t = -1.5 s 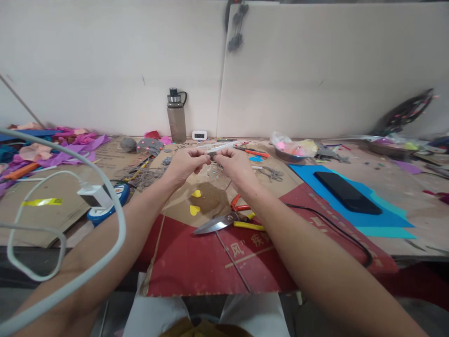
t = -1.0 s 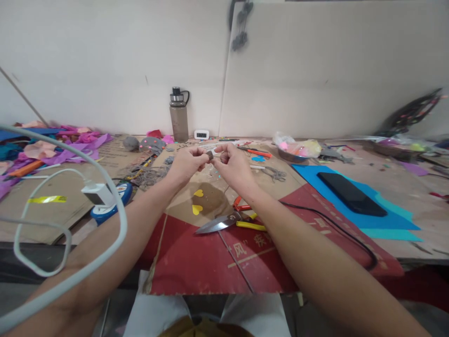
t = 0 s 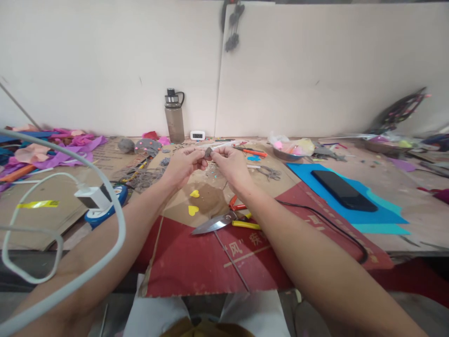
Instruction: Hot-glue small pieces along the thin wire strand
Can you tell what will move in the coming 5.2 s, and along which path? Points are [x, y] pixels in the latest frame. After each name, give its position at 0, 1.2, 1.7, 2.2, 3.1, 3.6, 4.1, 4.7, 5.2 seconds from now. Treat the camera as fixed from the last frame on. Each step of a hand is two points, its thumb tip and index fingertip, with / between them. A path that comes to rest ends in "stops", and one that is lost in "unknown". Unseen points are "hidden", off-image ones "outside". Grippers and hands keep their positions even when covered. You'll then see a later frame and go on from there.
scissors with yellow and red handles: [228, 218] [228, 218] [228, 218] [228, 218] [229, 217] [212, 167] [199, 167] [201, 165] [205, 165]
small gray and yellow craft piece: [208, 153] [171, 126] [148, 122] [164, 142] [174, 148] [177, 146] [173, 138] [176, 137] [179, 141]
thin gray wire strand: [210, 165] [194, 147] [190, 131] [202, 142] [198, 159] [184, 158] [178, 150] [180, 148] [190, 157]
left hand: [209, 154]/[210, 158] [176, 129]/[175, 130] [149, 123]/[148, 124] [169, 142]/[167, 147] [175, 151]/[174, 153] [180, 148]/[177, 154] [175, 138]/[174, 144] [176, 137]/[174, 145] [179, 141]/[178, 147]
right hand: [211, 154]/[211, 157] [215, 157]/[215, 162] [220, 127]/[222, 134] unknown

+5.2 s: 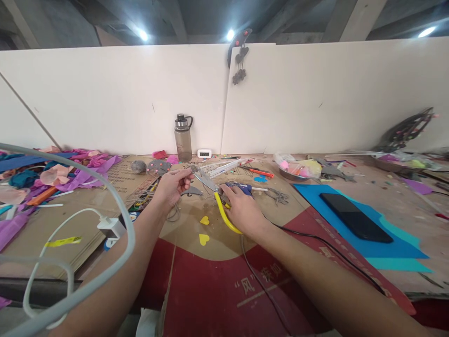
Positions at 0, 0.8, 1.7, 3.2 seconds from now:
scissors with yellow and red handles: [217, 191] [219, 189] [221, 191] [219, 210]
small gray and yellow craft piece: [192, 170] [195, 168] [192, 168] [212, 182]
thin gray wire strand: [203, 185] [207, 185] hidden [213, 186]
left hand: [193, 171]/[191, 175] [197, 171]/[195, 176] [194, 169]/[191, 174] [212, 182]/[209, 186]
right hand: [224, 204]/[220, 188] [226, 201]/[222, 186] [227, 201]/[224, 199] [217, 182]/[218, 182]

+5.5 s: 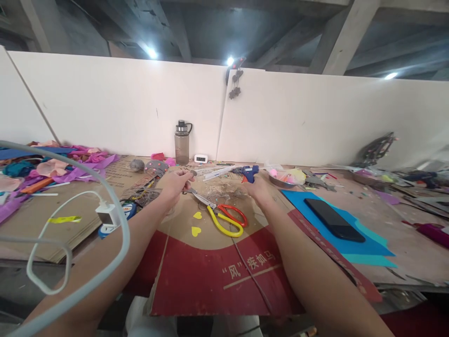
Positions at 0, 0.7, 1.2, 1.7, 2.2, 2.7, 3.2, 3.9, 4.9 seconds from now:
blue hot glue gun: [247, 172] [221, 171] [220, 173] stops
right hand: [243, 185]/[244, 184] [220, 186]/[217, 179] [219, 187]/[216, 182] [219, 188]/[217, 182] stops

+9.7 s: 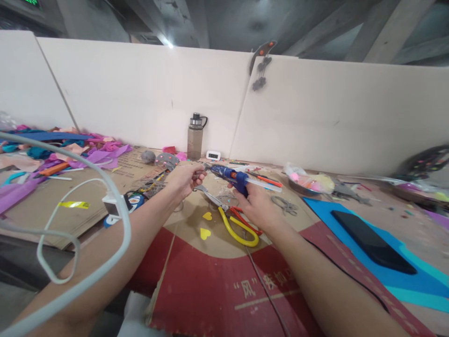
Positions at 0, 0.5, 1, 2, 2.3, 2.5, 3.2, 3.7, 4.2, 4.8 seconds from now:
blue hot glue gun: [232, 175] [258, 168] [261, 181] [264, 187] stops
small gray and yellow craft piece: [206, 167] [207, 165] [209, 162] [218, 186] [216, 203] [212, 204] [208, 194] hidden hidden hidden
thin gray wire strand: hidden hidden hidden hidden [230, 192] [230, 189] [229, 186] [222, 188] [214, 178] [225, 193]
left hand: [205, 168]/[202, 169] [207, 166]/[205, 170] [208, 163]/[209, 165] [220, 183]/[215, 184] [219, 199]/[214, 200] [214, 200]/[213, 198] [218, 181]/[215, 182] [222, 185]/[219, 182] [210, 161]/[208, 161] [225, 187]/[222, 195]
right hand: [234, 189]/[230, 183] [248, 182]/[247, 175] [248, 189]/[251, 188] [253, 182]/[253, 181] [243, 198]/[242, 200] [246, 187]/[244, 190] [238, 181]/[242, 185] [223, 196]/[225, 198] [222, 202]/[222, 204] [227, 190]/[227, 194]

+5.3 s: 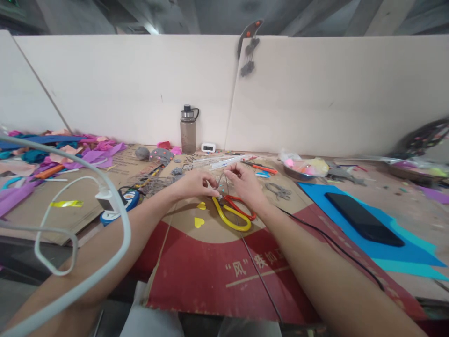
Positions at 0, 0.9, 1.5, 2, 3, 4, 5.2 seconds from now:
scissors with yellow and red handles: [217, 198] [217, 198] [217, 198] [217, 198] [217, 198] [220, 199] [235, 189]
thin gray wire strand: [221, 180] [223, 180] [228, 173] [235, 170] [225, 173] [216, 185] [212, 179]
left hand: [219, 194]/[217, 190] [226, 176]/[219, 182] [224, 177]/[217, 183] [218, 170]/[215, 177] [224, 175]/[219, 181] [219, 181]/[216, 183] [214, 174]/[214, 176]
right hand: [227, 172]/[227, 175] [226, 171]/[227, 176] [238, 167]/[239, 172] [257, 152]/[256, 166] [229, 170]/[229, 174] [240, 213]/[233, 202] [241, 201]/[238, 190]

